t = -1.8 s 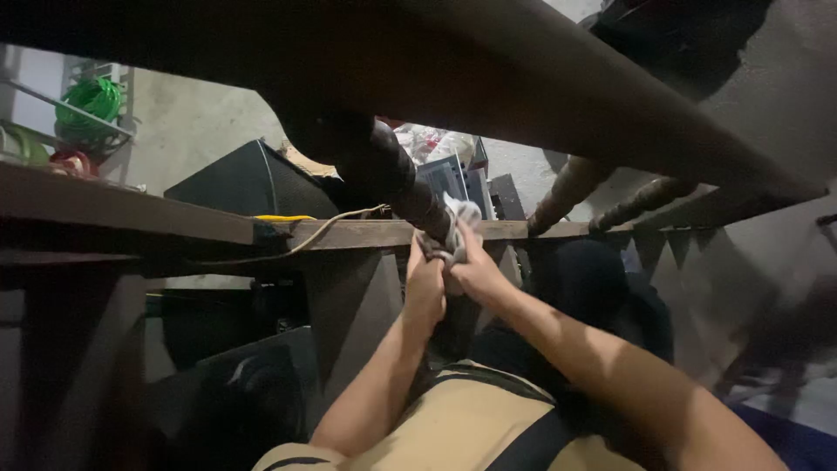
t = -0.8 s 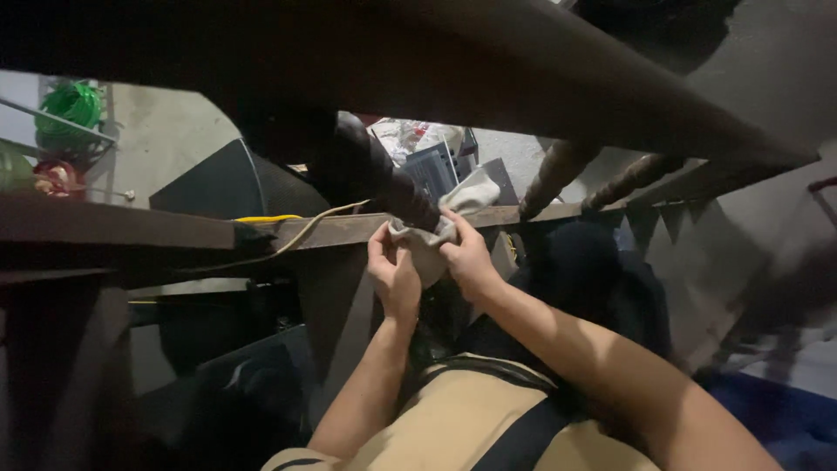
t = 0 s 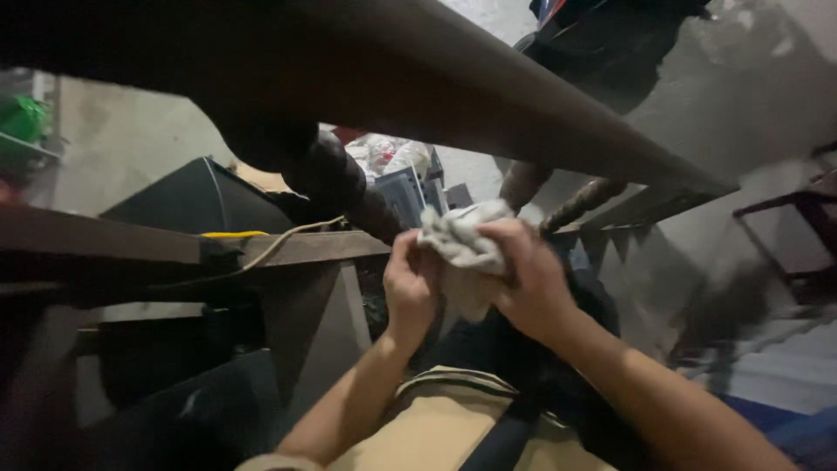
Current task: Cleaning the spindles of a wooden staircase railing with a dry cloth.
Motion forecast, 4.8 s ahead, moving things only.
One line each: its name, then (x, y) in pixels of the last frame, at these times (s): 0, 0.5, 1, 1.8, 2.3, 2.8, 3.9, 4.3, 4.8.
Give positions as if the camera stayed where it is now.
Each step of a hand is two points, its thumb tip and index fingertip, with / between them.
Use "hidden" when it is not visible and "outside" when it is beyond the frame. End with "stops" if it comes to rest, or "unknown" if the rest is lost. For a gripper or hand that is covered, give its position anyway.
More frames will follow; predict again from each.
light grey cleaning cloth: (463, 249) (549, 213) (545, 199) (566, 213) (557, 219) (557, 219) (543, 196) (542, 192) (555, 187)
left hand: (432, 249)/(430, 234) (534, 215)/(534, 172) (531, 181)/(539, 168) (546, 188)/(549, 166) (573, 182)/(580, 170) (531, 193)/(520, 159) (526, 189)/(543, 183) (538, 228)/(547, 204) (555, 218)/(566, 191)
right hand: (484, 275)/(482, 227) (554, 235)/(573, 190) (557, 238)/(556, 197) (583, 223)/(586, 188) (557, 250)/(548, 237) (575, 263)/(593, 207) (527, 243)/(562, 193) (546, 221)/(550, 200) (579, 194)/(563, 179)

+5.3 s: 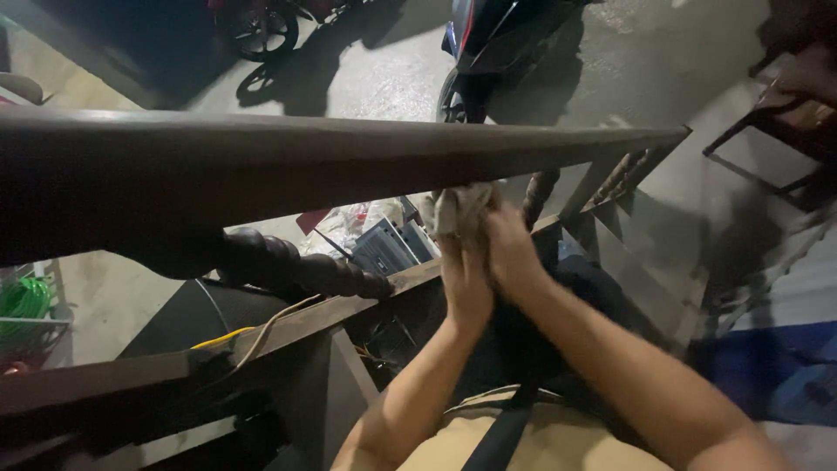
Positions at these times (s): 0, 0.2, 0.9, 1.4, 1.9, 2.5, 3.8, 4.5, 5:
left hand: (457, 233)/(444, 205) (418, 207)/(440, 205) (457, 223)/(466, 204) (435, 218)/(448, 194) (446, 224)/(449, 199) (471, 233)/(430, 205) (433, 202)/(447, 197) (449, 237)/(454, 217) (440, 233)/(449, 216)
right hand: (480, 214)/(461, 212) (465, 246)/(466, 203) (489, 211)/(482, 186) (486, 210)/(469, 190) (492, 215)/(478, 192) (490, 189)/(462, 183) (451, 250)/(468, 186) (458, 252)/(463, 206) (465, 228)/(467, 192)

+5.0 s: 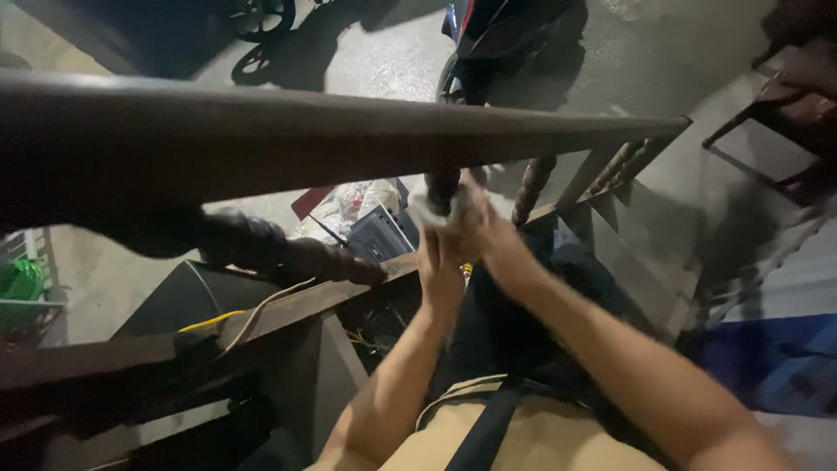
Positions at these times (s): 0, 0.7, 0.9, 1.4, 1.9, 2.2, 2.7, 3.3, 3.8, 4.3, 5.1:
light grey cleaning cloth: (447, 215) (438, 221) (441, 204) (444, 215) (449, 219) (448, 231) (451, 221) (455, 212) (461, 227) (459, 228) (457, 234)
left hand: (439, 226)/(448, 209) (446, 239)/(449, 219) (430, 211)/(441, 190) (440, 223)/(447, 209) (451, 228)/(452, 210) (463, 243)/(464, 229) (461, 223)/(456, 209) (453, 221)/(449, 208) (463, 222)/(457, 207) (467, 233)/(456, 220) (461, 232)/(449, 217)
right hand: (464, 222)/(467, 184) (454, 241)/(460, 196) (474, 193)/(468, 172) (473, 210)/(457, 199) (477, 197)/(454, 188) (462, 247)/(464, 205) (461, 224)/(452, 193) (480, 219)/(470, 189) (465, 222)/(466, 178) (469, 246)/(479, 195) (468, 228)/(454, 198)

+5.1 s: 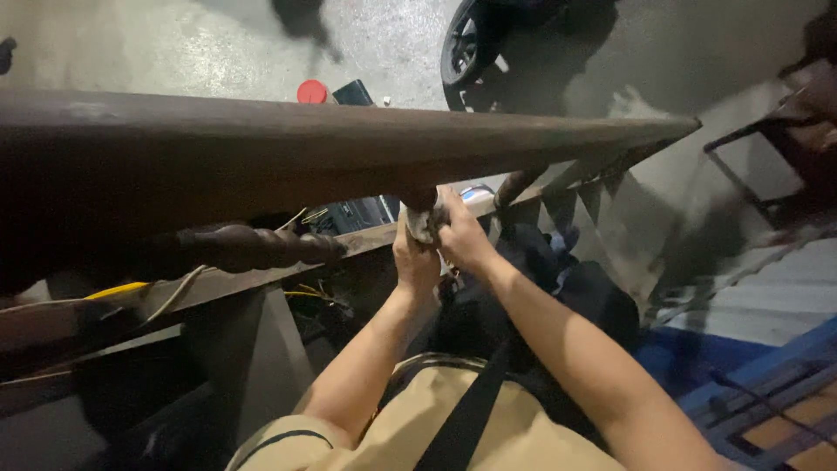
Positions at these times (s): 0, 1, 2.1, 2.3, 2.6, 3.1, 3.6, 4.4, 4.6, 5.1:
light grey cleaning cloth: (424, 225) (421, 221) (425, 243) (426, 239) (426, 224) (427, 228) (423, 233) (429, 237) (429, 231) (442, 232)
left hand: (428, 223)/(419, 204) (429, 238)/(430, 224) (436, 250)/(435, 235) (426, 252)/(431, 240) (411, 209)/(414, 193) (409, 215)/(418, 205) (423, 236)/(428, 230) (426, 234)/(435, 228) (416, 226)/(419, 223) (452, 240)/(431, 217)
right hand: (437, 221)/(428, 184) (443, 231)/(442, 184) (445, 266)/(428, 233) (433, 252)/(438, 216) (431, 253)/(441, 212) (428, 260)/(435, 213) (446, 268)/(438, 219) (437, 259)/(449, 210) (435, 257)/(449, 211) (452, 254)/(463, 211)

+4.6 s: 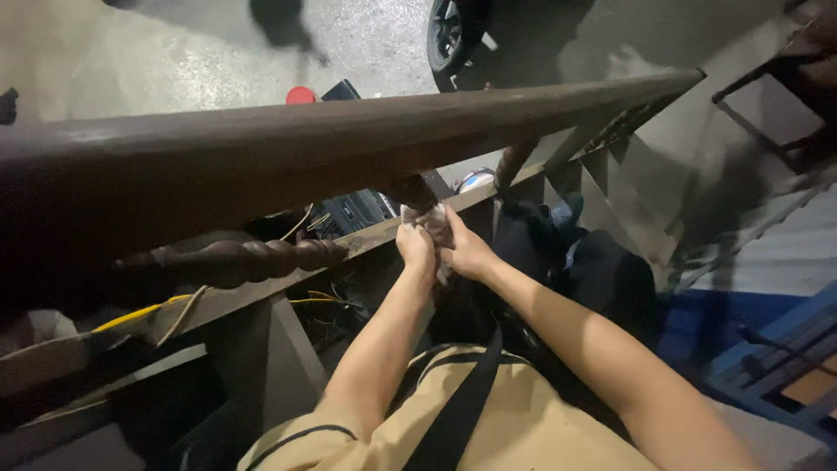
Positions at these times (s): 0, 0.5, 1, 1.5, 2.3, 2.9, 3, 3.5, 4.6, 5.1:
light grey cleaning cloth: (430, 224) (442, 223) (445, 221) (448, 212) (445, 216) (445, 223) (451, 217) (447, 204) (433, 231) (441, 229)
left hand: (419, 219)/(421, 215) (453, 230)/(429, 209) (418, 222)/(424, 208) (444, 219)/(433, 212) (454, 226)/(440, 211) (443, 237)/(441, 224) (450, 243)/(445, 234) (446, 225)/(443, 207) (445, 250)/(440, 236) (439, 231)/(440, 223)
right hand: (437, 250)/(446, 200) (455, 244)/(461, 199) (457, 245)/(448, 215) (459, 242)/(458, 202) (442, 223)/(441, 197) (452, 227)/(444, 215) (463, 216)/(451, 202) (462, 206)/(454, 196) (441, 210)/(433, 192) (449, 221)/(444, 207)

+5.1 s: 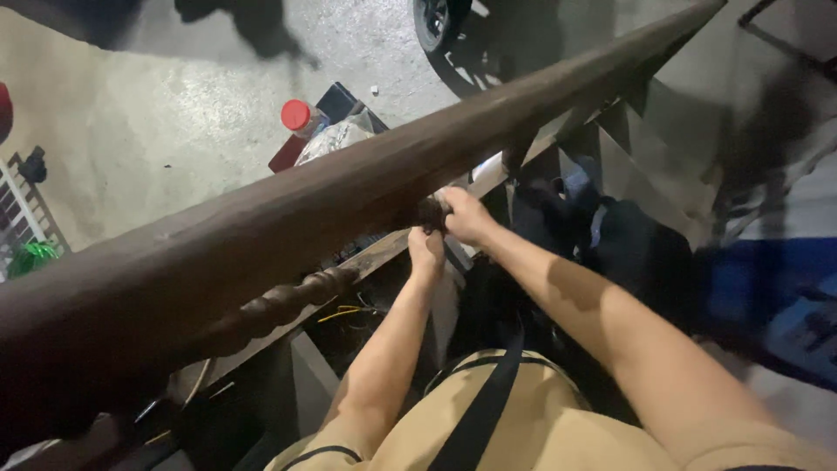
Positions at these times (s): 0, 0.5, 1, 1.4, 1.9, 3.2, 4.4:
light grey cleaning cloth: (435, 222) (451, 228) (448, 233) (447, 240) (459, 229) (470, 154) (496, 212)
left hand: (436, 225)/(436, 215) (451, 250)/(452, 239) (439, 232)/(445, 231) (431, 245)/(422, 240) (454, 239)/(456, 232) (447, 139)/(456, 141) (446, 201)/(455, 201)
right hand: (441, 215)/(434, 201) (464, 225)/(456, 216) (451, 231)/(444, 218) (446, 220)/(446, 208) (467, 217)/(460, 207) (503, 163)/(501, 153) (513, 212)/(501, 194)

